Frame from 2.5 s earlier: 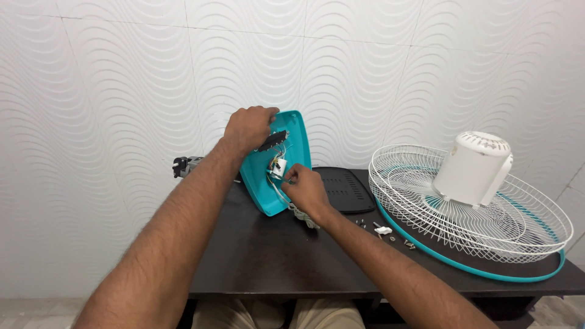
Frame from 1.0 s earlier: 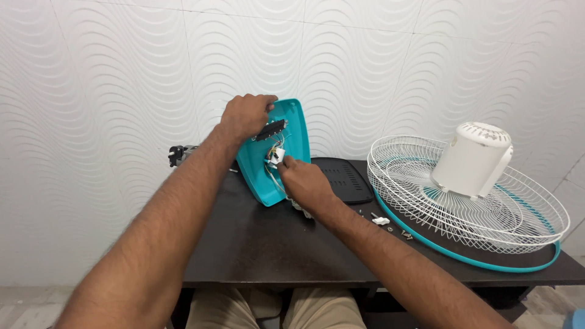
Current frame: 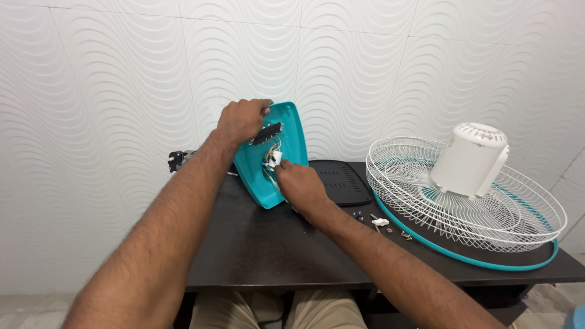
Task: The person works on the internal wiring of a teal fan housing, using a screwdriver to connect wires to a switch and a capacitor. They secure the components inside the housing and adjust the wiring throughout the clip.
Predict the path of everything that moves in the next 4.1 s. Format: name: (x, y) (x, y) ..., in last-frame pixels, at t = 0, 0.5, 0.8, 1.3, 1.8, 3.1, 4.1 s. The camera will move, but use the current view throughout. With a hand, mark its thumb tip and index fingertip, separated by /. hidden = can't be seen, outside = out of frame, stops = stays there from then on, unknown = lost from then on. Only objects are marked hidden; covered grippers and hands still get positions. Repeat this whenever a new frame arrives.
teal fan base housing: (271, 155) (271, 156) (270, 155) (272, 154) (270, 156) (271, 157) (283, 156)
green-handled screwdriver: (276, 169) (285, 172) (276, 168) (280, 173) (277, 168) (280, 170) (314, 190)
left hand: (265, 109)/(269, 104) (265, 109)/(269, 103) (265, 109)/(269, 104) (265, 109)/(269, 104) (265, 108)/(269, 103) (266, 111)/(270, 107) (202, 143)/(196, 132)
right hand: (285, 179)/(282, 176) (280, 176)/(282, 174) (284, 182)/(282, 176) (279, 169)/(278, 173) (283, 175)/(279, 168) (284, 171)/(282, 174) (295, 201)/(318, 203)

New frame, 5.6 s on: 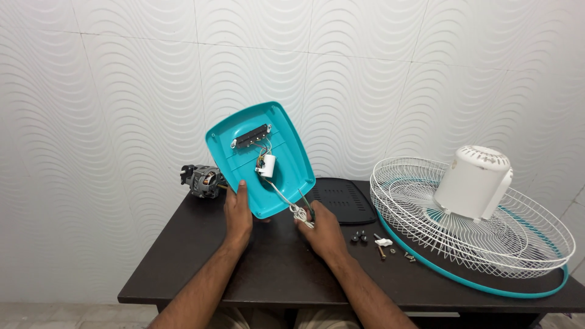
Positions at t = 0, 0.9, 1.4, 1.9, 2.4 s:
teal fan base housing: (261, 161) (271, 176) (264, 172) (271, 178) (270, 178)
green-handled screwdriver: (309, 207) (292, 197) (308, 224) (308, 235) (291, 204)
bundled grey power cord: (301, 216) (292, 232) (288, 229) stops
left hand: (241, 181)/(244, 176) (239, 182)/(253, 199) (232, 181)/(249, 202) (242, 185)/(254, 207) (243, 188)/(257, 202)
right hand: (297, 219)/(310, 218) (288, 203)/(291, 194) (297, 228)/(308, 227) (303, 236)/(308, 237) (286, 209)/(285, 196)

